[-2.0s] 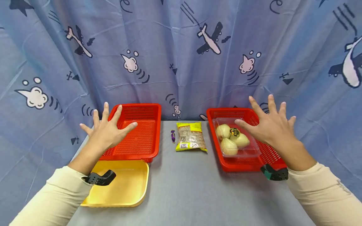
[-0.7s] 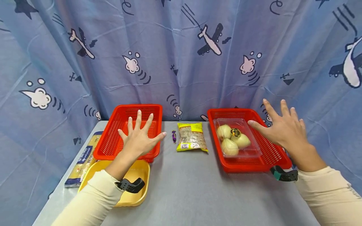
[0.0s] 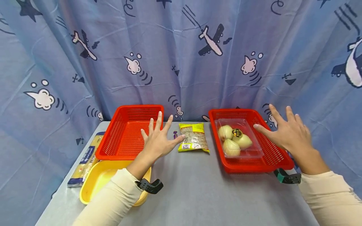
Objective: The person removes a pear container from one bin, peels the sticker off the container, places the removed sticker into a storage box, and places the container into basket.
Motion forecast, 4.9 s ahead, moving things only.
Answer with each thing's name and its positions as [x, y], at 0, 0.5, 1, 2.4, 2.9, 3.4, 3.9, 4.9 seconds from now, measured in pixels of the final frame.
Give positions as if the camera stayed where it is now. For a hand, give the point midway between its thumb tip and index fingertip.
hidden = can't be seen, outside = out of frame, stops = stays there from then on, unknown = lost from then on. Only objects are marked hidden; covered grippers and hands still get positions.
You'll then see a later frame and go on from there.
right hand: [270, 115] [272, 119] [272, 123] [266, 129] [261, 130] [255, 127] [254, 127] [253, 140]

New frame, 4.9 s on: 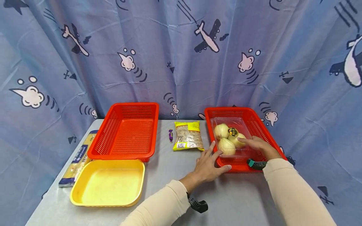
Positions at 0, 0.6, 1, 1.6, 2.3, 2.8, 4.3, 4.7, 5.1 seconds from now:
clear plastic container of pears: [234, 137] [234, 136] [235, 135] [237, 135] [243, 131] [244, 129] [237, 127] [231, 126] [227, 127]
round black and yellow sticker: [233, 132] [233, 132] [232, 131] [236, 130] [242, 124] [244, 122] [236, 118] [231, 117] [227, 118]
left hand: [232, 158] [233, 158] [232, 158] [233, 159] [232, 159] [232, 158] [225, 127] [219, 126] [215, 126]
right hand: [249, 139] [247, 140] [252, 135] [257, 134] [263, 130] [265, 128] [259, 126] [255, 127] [253, 128]

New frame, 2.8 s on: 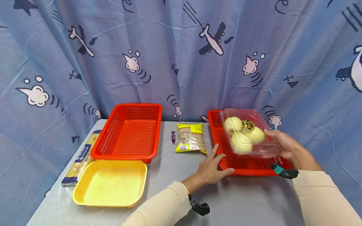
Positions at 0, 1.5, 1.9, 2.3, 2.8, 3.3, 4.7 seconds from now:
clear plastic container of pears: [248, 132] [241, 129] [236, 129] [232, 129] [228, 132] [221, 138] [201, 150]
round black and yellow sticker: [248, 125] [240, 121] [235, 119] [232, 120] [228, 123] [222, 128] [202, 140]
left hand: [235, 162] [229, 130] [223, 128] [219, 129] [215, 131] [207, 138] [188, 151]
right hand: [269, 132] [263, 130] [260, 131] [257, 132] [254, 137] [249, 142] [227, 154]

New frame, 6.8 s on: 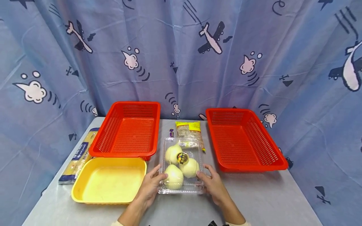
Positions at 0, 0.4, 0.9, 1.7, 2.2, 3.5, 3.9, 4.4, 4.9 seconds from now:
right hand: [204, 168] [205, 168] [205, 169] [201, 157] [191, 149] [185, 154] [185, 153] [186, 158] [189, 153]

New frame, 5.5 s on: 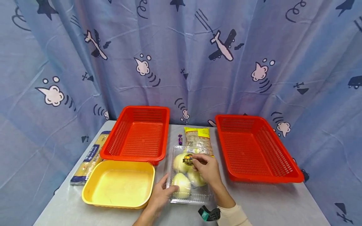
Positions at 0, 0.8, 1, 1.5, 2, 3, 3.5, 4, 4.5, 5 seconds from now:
left hand: [179, 179] [176, 177] [173, 177] [165, 171] [151, 168] [131, 165] [120, 166] [117, 167] [114, 168] [110, 172]

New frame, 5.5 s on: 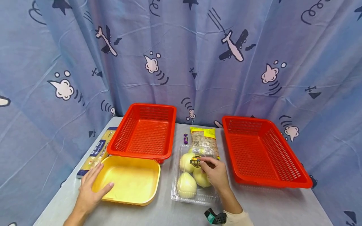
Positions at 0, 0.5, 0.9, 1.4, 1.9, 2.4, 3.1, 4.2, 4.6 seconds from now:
round black and yellow sticker: [196, 161] [196, 161] [196, 161] [196, 159] [190, 157] [182, 157] [167, 155] [144, 157] [137, 160]
left hand: [115, 172] [114, 176] [112, 180] stops
right hand: [206, 161] [206, 160] [206, 160] [206, 158] [202, 157] [192, 158] [178, 155] [155, 158] [148, 161]

